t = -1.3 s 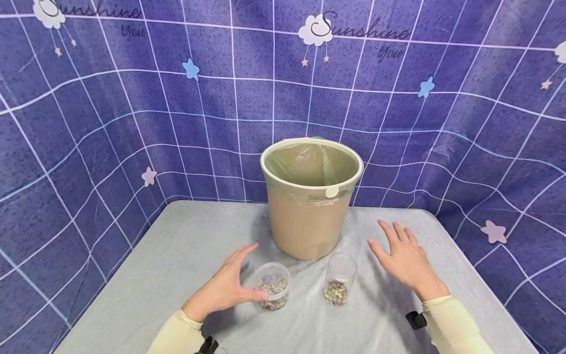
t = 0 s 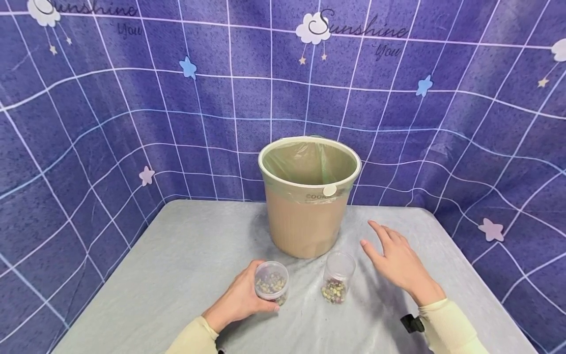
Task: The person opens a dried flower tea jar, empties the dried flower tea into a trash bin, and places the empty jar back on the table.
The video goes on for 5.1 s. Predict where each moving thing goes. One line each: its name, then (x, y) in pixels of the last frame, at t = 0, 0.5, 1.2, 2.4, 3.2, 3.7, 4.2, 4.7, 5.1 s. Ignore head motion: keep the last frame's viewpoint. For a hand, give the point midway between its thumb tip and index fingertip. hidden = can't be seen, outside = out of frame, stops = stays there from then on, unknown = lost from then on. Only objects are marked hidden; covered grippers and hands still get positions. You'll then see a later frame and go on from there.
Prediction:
short clear jar of dried flower tea: (272, 287) (272, 287) (271, 284) (268, 242) (281, 227) (285, 224) (298, 231) (305, 237) (305, 239)
round translucent jar lid: (272, 278) (271, 278) (270, 276) (274, 236) (292, 219) (298, 216) (312, 228) (318, 233) (318, 234)
left hand: (267, 286) (267, 286) (266, 285) (266, 243) (278, 225) (283, 223) (295, 233) (300, 237) (301, 240)
right hand: (361, 231) (362, 236) (363, 235) (356, 226) (351, 210) (334, 210) (315, 217) (305, 223) (304, 225)

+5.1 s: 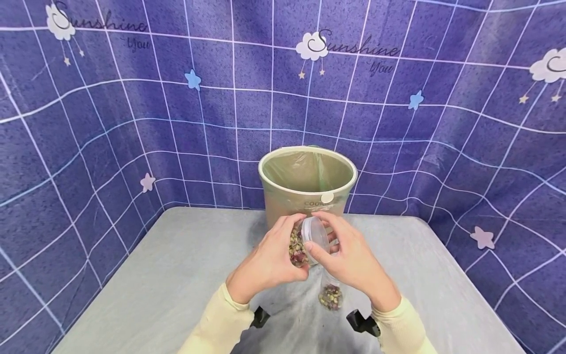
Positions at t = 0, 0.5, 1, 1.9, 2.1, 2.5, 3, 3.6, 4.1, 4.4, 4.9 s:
round translucent jar lid: (316, 237) (316, 240) (315, 241) (314, 244) (313, 245) stops
left hand: (300, 243) (301, 246) (300, 249) (297, 252) stops
right hand: (303, 229) (304, 231) (302, 234) (301, 241) (301, 243) (302, 244) (301, 246) (302, 250) (304, 253) (305, 253) (306, 237)

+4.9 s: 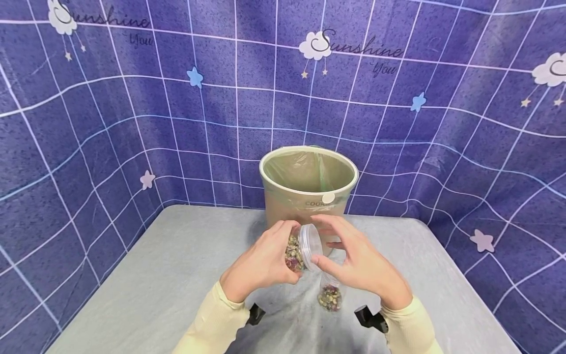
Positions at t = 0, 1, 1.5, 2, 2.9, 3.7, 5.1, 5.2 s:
right hand: (307, 237) (303, 234) (302, 235) (302, 235) (301, 237) (302, 241) (302, 250) (302, 250)

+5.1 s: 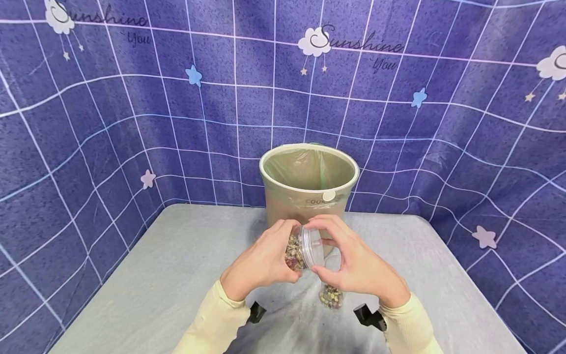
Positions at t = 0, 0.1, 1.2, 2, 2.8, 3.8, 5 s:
right hand: (302, 248) (302, 248) (307, 227) (303, 233) (303, 236) (303, 239) (301, 241)

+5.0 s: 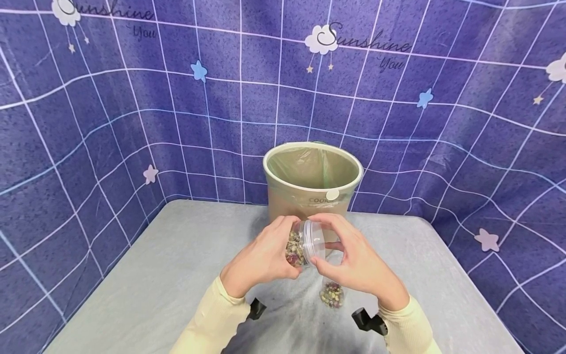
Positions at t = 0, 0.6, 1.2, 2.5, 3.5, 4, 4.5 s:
short clear jar of dried flower tea: (299, 244) (299, 244) (296, 242) (272, 222) (246, 215) stops
round translucent jar lid: (315, 242) (316, 241) (318, 240) (313, 241) (290, 260) (284, 267) (282, 272)
left hand: (294, 248) (293, 247) (290, 245) (264, 226) (238, 219) stops

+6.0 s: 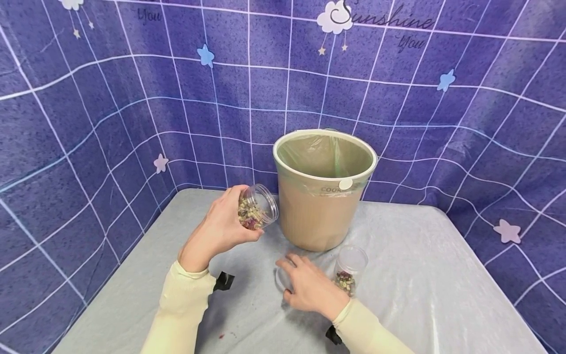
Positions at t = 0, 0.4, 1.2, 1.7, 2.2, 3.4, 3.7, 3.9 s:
short clear jar of dried flower tea: (257, 207) (257, 208) (257, 208) (257, 208) (257, 208) (257, 183) (261, 173) (262, 166)
left hand: (249, 211) (249, 211) (248, 212) (248, 211) (248, 212) (249, 188) (253, 177) (253, 172)
right hand: (276, 276) (277, 276) (277, 280) (277, 280) (276, 273) (365, 175) (365, 169) (359, 173)

